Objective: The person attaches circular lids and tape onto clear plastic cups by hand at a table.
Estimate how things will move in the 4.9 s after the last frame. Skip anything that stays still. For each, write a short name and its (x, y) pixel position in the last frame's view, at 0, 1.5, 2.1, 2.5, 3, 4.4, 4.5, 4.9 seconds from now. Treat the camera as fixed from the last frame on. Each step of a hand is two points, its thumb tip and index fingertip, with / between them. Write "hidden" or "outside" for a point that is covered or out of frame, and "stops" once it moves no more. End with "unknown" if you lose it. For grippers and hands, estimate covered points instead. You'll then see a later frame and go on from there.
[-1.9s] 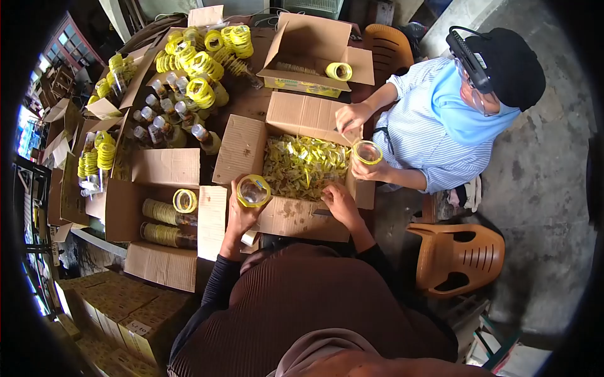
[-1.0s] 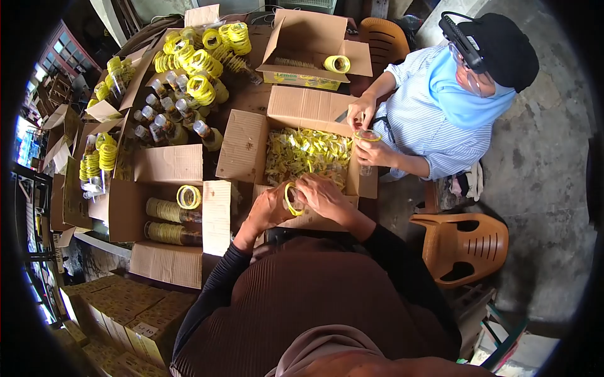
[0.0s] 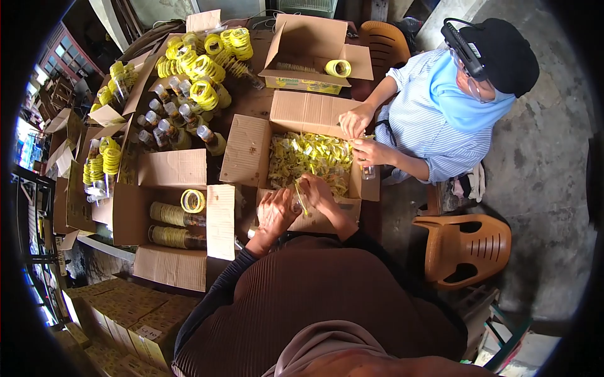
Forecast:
clear plastic cup with yellow rim: (298, 199) (307, 212) (295, 201) (301, 201) (316, 218) (296, 201) (297, 197) (295, 194)
left hand: (301, 201)/(290, 191) (313, 219)/(302, 195) (301, 207)/(288, 181) (309, 208)/(297, 184) (319, 228)/(313, 205) (307, 211)/(291, 187) (309, 208)/(293, 184) (303, 205)/(287, 180)
right hand: (299, 177)/(303, 181) (321, 162)/(322, 162) (316, 176)/(322, 171) (314, 199)/(316, 185) (336, 225)/(334, 214) (325, 190)/(323, 187) (327, 194)/(327, 185) (334, 202)/(335, 194)

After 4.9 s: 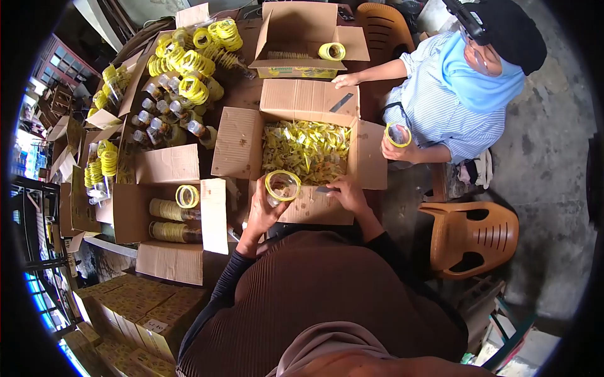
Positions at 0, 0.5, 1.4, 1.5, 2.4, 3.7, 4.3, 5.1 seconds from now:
small flat metal blade: (327, 189) (306, 179) (308, 181) (305, 179) (307, 183) (306, 189) (312, 180) (301, 186)
left hand: (291, 197)/(274, 172) (290, 192)/(268, 172) (298, 200)/(278, 189) (295, 196)/(276, 186) (292, 194)/(279, 182) (291, 194)/(292, 186) (294, 199)/(297, 191) (292, 192)/(293, 188)
right hand: (328, 192)/(329, 183) (313, 187)/(314, 179) (305, 186)/(306, 179) (308, 182)/(311, 175) (312, 192)/(313, 184) (313, 192)/(313, 188) (314, 182)/(315, 177) (307, 193)/(307, 189)

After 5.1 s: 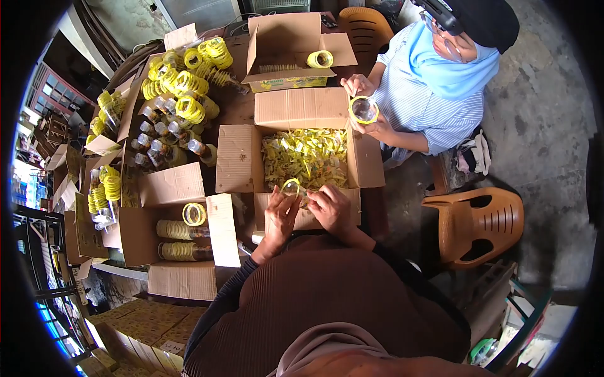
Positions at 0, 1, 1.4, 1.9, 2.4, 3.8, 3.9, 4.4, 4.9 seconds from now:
small flat metal blade: (305, 192) (316, 186) (311, 195) (312, 189) (304, 193) (313, 178) (313, 181) (308, 193) (315, 186)
right hand: (311, 197)/(311, 193) (320, 188)/(321, 184) (315, 198)/(316, 194) (316, 196)/(316, 189) (311, 195)/(311, 192) (318, 185)/(321, 181) (319, 187)/(321, 183) (315, 198)/(314, 191) (315, 189)/(315, 184)

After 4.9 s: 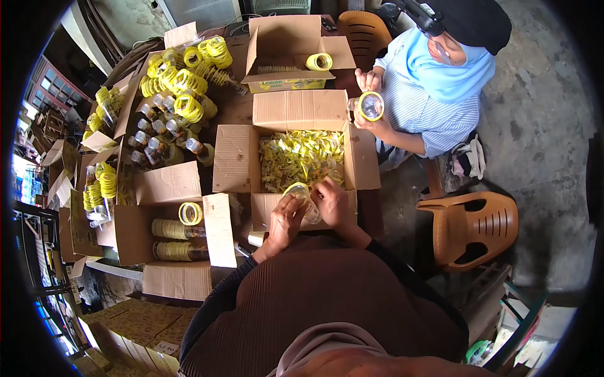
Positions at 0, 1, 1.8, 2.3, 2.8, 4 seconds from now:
clear plastic cup with yellow rim: (299, 198) (301, 199) (299, 196) (285, 183) (293, 181) (298, 208)
small flat metal blade: (313, 187) (314, 186) (315, 200) (315, 209) stops
left hand: (303, 201)/(301, 198) (304, 202)/(302, 197) (300, 198)/(299, 193) (287, 196)/(289, 187) (288, 199)/(293, 189) (281, 202)/(279, 198)
right hand: (314, 190)/(314, 185) (315, 187)/(318, 184) (315, 187)/(316, 183) (318, 196)/(321, 192) (315, 189)/(317, 189) (335, 179)/(333, 170)

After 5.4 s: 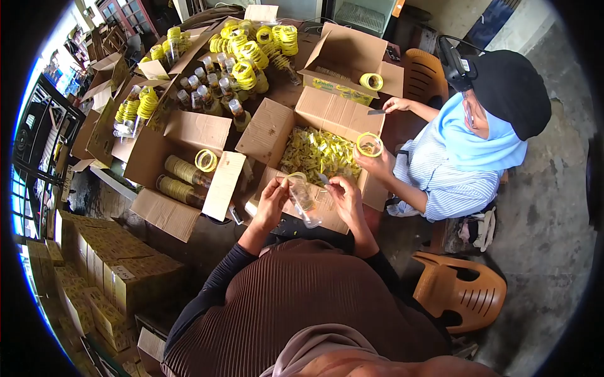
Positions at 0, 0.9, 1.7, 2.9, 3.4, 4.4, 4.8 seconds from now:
clear plastic cup with yellow rim: (302, 198) (299, 186) (307, 182) (310, 183) (299, 180) (308, 184) (308, 180)
small flat metal blade: (324, 179) (314, 186) (323, 179) stops
left hand: (283, 179)/(288, 182) (306, 190)/(306, 186) (311, 189)/(314, 184) (307, 192)/(313, 187) (303, 185)/(302, 179) (309, 188)/(311, 184) (310, 190)/(311, 183)
right hand: (326, 185)/(329, 180) (315, 192)/(317, 188) (323, 182)/(326, 177) (327, 181)/(328, 178) (323, 184)/(325, 182) stops

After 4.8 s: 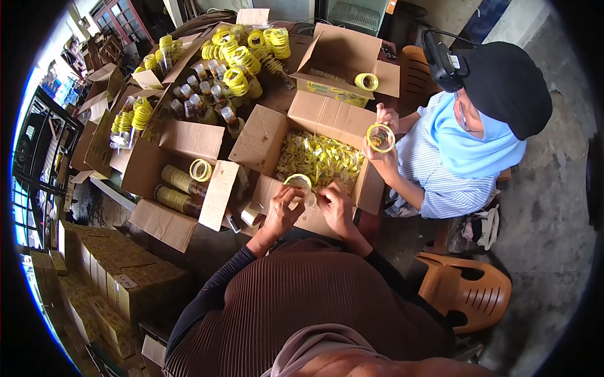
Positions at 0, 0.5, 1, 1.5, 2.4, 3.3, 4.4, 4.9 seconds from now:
clear plastic cup with yellow rim: (300, 188) (300, 190) (299, 193) (302, 193) (283, 204) (287, 202) (289, 197) (292, 194)
small flat metal blade: (315, 191) (315, 192) (321, 190) (318, 193) (301, 196) (296, 196) (307, 194) (305, 189)
left hand: (303, 199)/(303, 192) (304, 197)/(302, 192) (301, 198)/(302, 194) (304, 205)/(306, 199) (281, 214)/(274, 189) (279, 206)/(284, 192) (290, 205)/(286, 187) (291, 199)/(289, 182)
right hand: (319, 194)/(321, 191) (319, 197)/(321, 195) (324, 194)/(327, 190) (316, 197)/(319, 194) (305, 199)/(306, 196) (302, 202)/(300, 197) (311, 195)/(312, 193) (309, 193)/(311, 188)

